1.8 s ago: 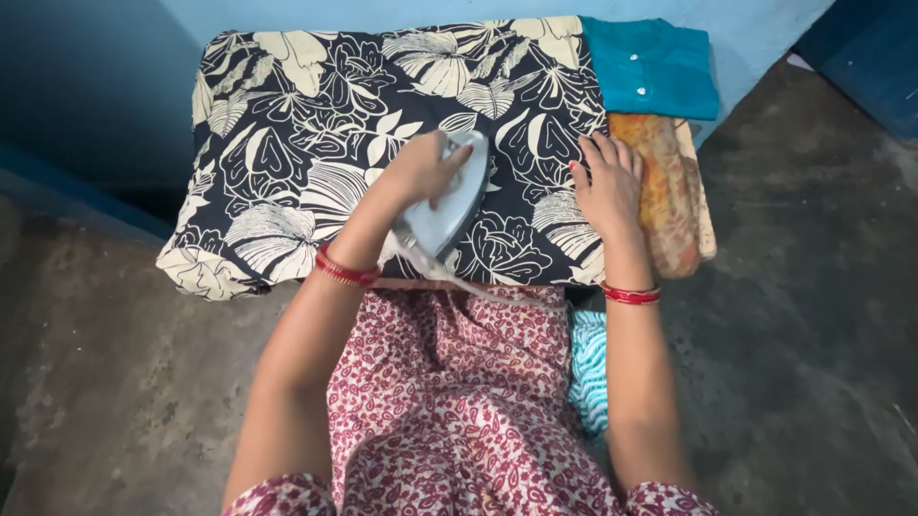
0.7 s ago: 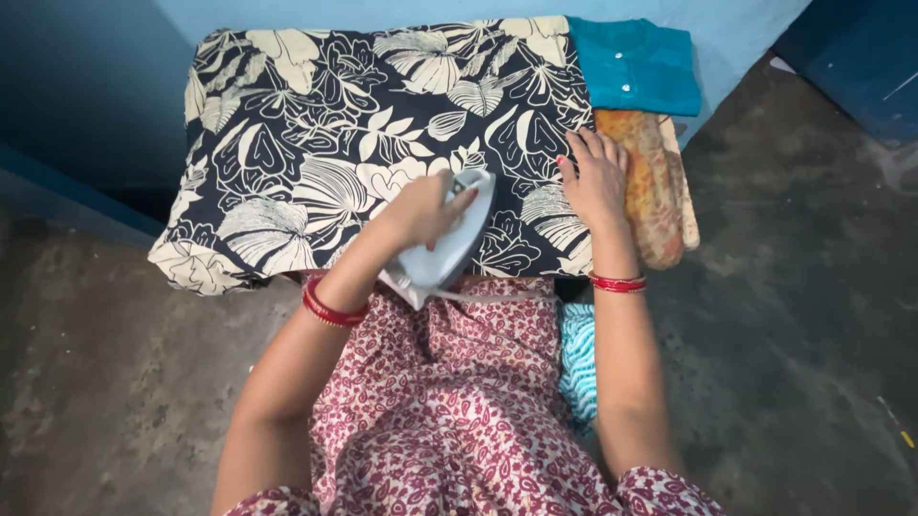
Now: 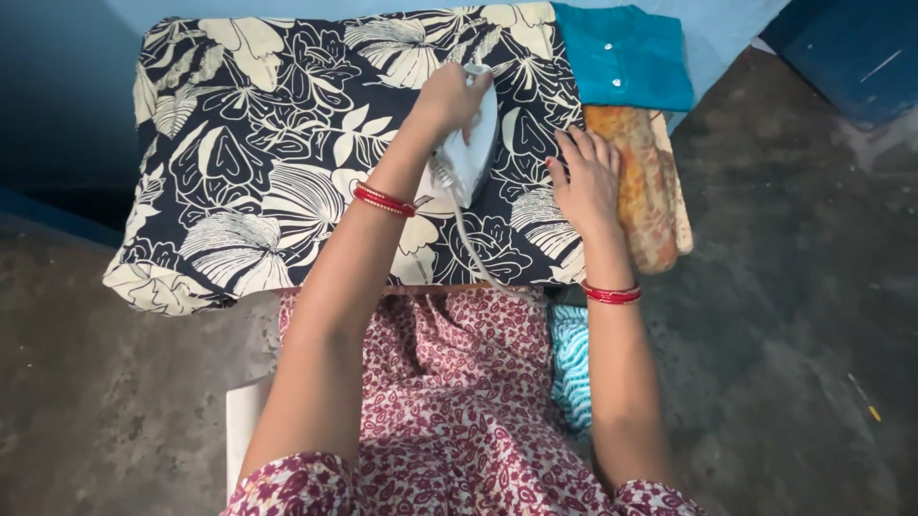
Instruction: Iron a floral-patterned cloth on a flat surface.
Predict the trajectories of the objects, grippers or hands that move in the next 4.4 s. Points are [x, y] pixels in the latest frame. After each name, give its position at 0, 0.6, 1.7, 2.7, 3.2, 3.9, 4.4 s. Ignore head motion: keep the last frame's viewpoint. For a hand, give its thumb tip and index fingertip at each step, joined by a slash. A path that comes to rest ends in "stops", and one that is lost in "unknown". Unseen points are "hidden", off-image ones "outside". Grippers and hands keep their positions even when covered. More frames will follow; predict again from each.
white electric iron: [465, 136] [462, 177] [526, 171] [433, 226] [364, 123] [385, 245] [321, 165]
left hand: [491, 75]/[473, 107] [438, 115]/[449, 131] [423, 212]/[404, 167] [348, 210]/[312, 167] [336, 211]/[305, 178] [301, 201]/[275, 172] [286, 200]/[257, 177]
right hand: [550, 160]/[558, 130] [540, 166]/[550, 136] [517, 144]/[531, 95] [425, 201]/[415, 149] [349, 94]/[335, 50] [380, 224]/[343, 182] [297, 133]/[275, 97]

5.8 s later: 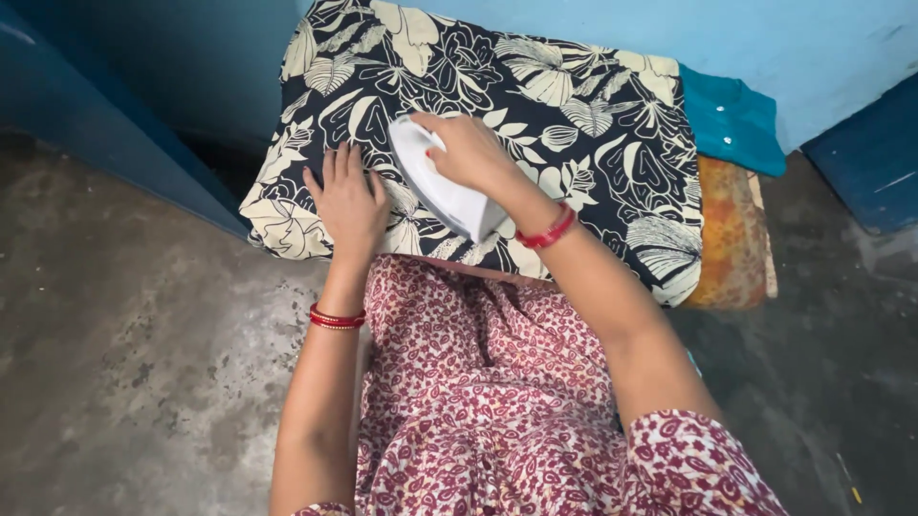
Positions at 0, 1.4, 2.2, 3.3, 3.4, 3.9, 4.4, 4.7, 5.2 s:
white electric iron: [445, 178] [443, 201] [391, 154] [461, 115] [459, 113] [498, 212] [503, 182] [486, 123] [494, 168]
left hand: [372, 171]/[352, 146] [354, 157]/[309, 126] [346, 156]/[304, 125] [424, 181]/[401, 151] [422, 181]/[401, 151] [418, 181]/[404, 156] [450, 197]/[430, 164] stops
right hand: [431, 152]/[412, 115] [428, 178]/[412, 149] [380, 135]/[357, 102] [454, 81]/[448, 56] [449, 83]/[447, 52] [493, 186]/[481, 163] [496, 154]/[493, 129] [481, 90]/[478, 65] [487, 140]/[485, 114]

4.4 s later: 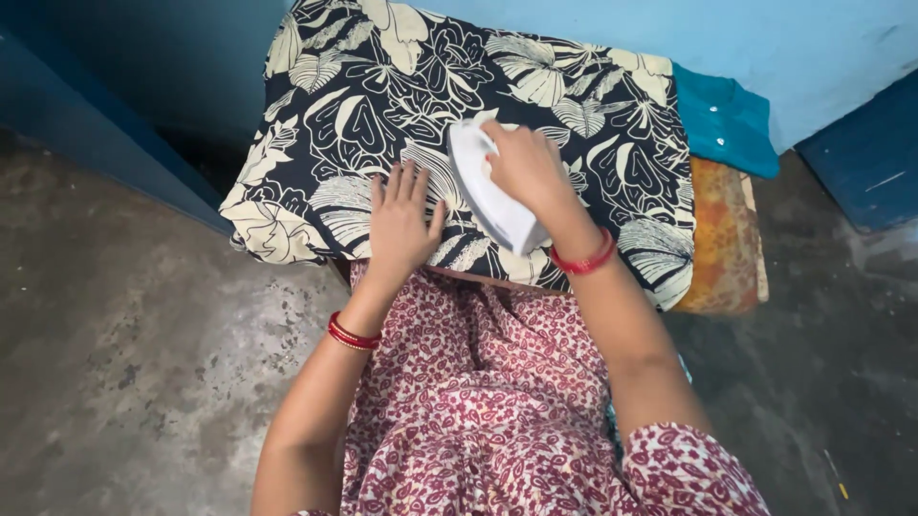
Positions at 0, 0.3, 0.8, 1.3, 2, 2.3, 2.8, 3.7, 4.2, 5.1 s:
white electric iron: [496, 185] [480, 122] [487, 170] [523, 232] [508, 119] [513, 178] [513, 232] [473, 133] [494, 234] [444, 118]
left hand: [442, 200]/[421, 166] [441, 198]/[422, 166] [436, 199]/[422, 170] [435, 201]/[423, 172] [434, 199]/[424, 171] [433, 199]/[423, 172] [430, 199]/[423, 172] stops
right hand: [489, 156]/[485, 130] [473, 89]/[471, 63] [480, 142]/[477, 114] [517, 203]/[514, 176] [500, 87]/[502, 56] [506, 156]/[497, 129] [504, 206]/[496, 180] [460, 104]/[456, 76] [481, 212]/[467, 183] [439, 70]/[428, 58]

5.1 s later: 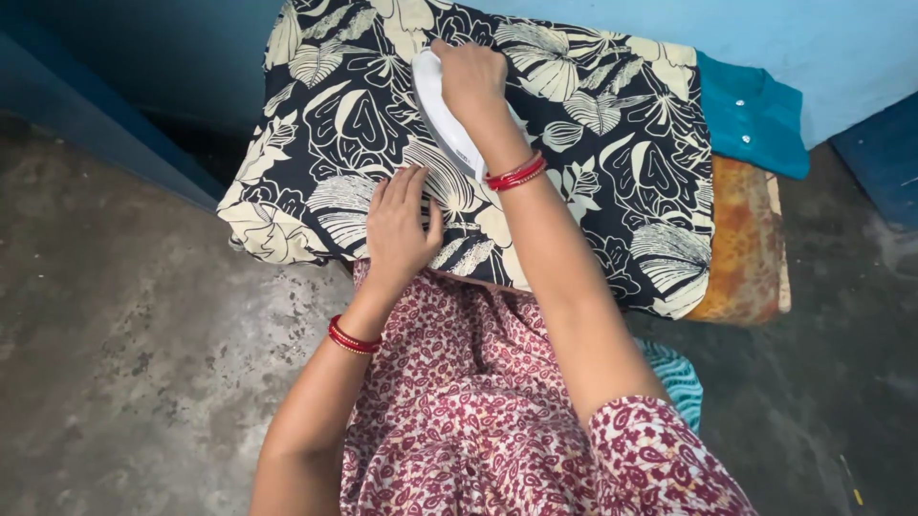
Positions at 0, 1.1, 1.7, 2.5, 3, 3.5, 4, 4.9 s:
white electric iron: [456, 115] [543, 189] [516, 136] [598, 219] [578, 125] [582, 190] [587, 251] [554, 137]
left hand: [431, 200]/[421, 168] [434, 202]/[426, 172] [436, 202]/[428, 177] [487, 228]/[472, 183] stops
right hand: [452, 63]/[440, 50] [504, 161]/[509, 146] [475, 103]/[486, 92] [554, 196]/[569, 175] [535, 94]/[552, 77] [544, 172]/[553, 154] [552, 232]/[556, 212] [515, 108]/[529, 88]

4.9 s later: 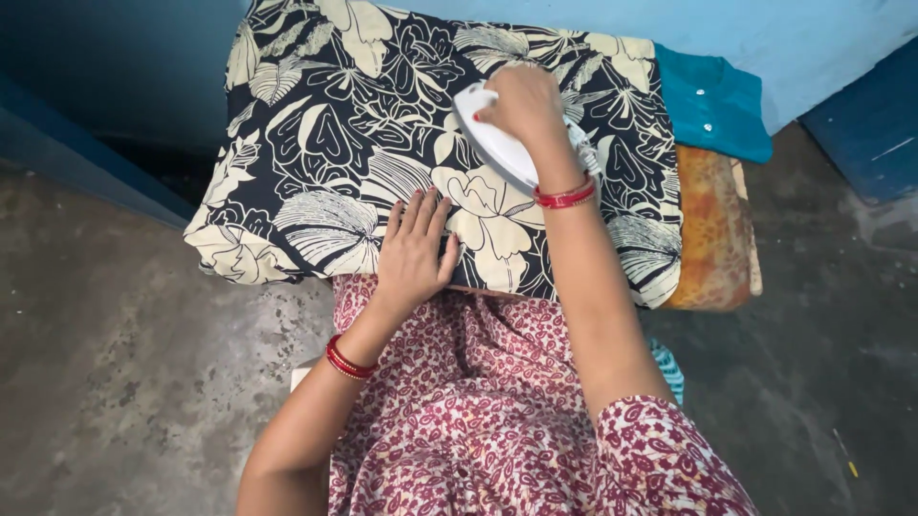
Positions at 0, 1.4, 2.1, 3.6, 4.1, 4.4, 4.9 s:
white electric iron: [518, 139] [523, 128] [585, 261] [582, 255] [562, 229] [536, 164] [526, 156]
right hand: [477, 113]/[489, 94] [473, 107]/[502, 86] [537, 250]/[547, 230] [535, 240]/[541, 218] [510, 214]/[527, 195] [486, 143]/[505, 124] [480, 136]/[493, 111]

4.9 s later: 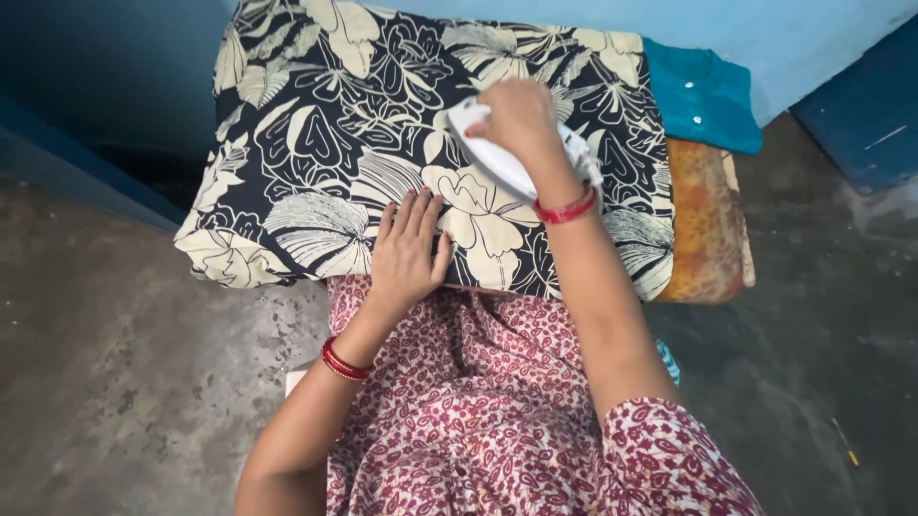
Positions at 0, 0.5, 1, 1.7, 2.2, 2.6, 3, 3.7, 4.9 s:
white electric iron: [515, 151] [539, 246] [516, 189] [499, 144] [535, 226] [549, 246] [535, 183] [534, 172] [563, 147]
right hand: [468, 131]/[481, 106] [493, 232]/[502, 208] [463, 177]/[482, 159] [450, 123]/[466, 103] [487, 211]/[494, 187] [501, 229]/[515, 212] [486, 165]/[506, 151] [484, 152]/[500, 134] [514, 121]/[536, 104]

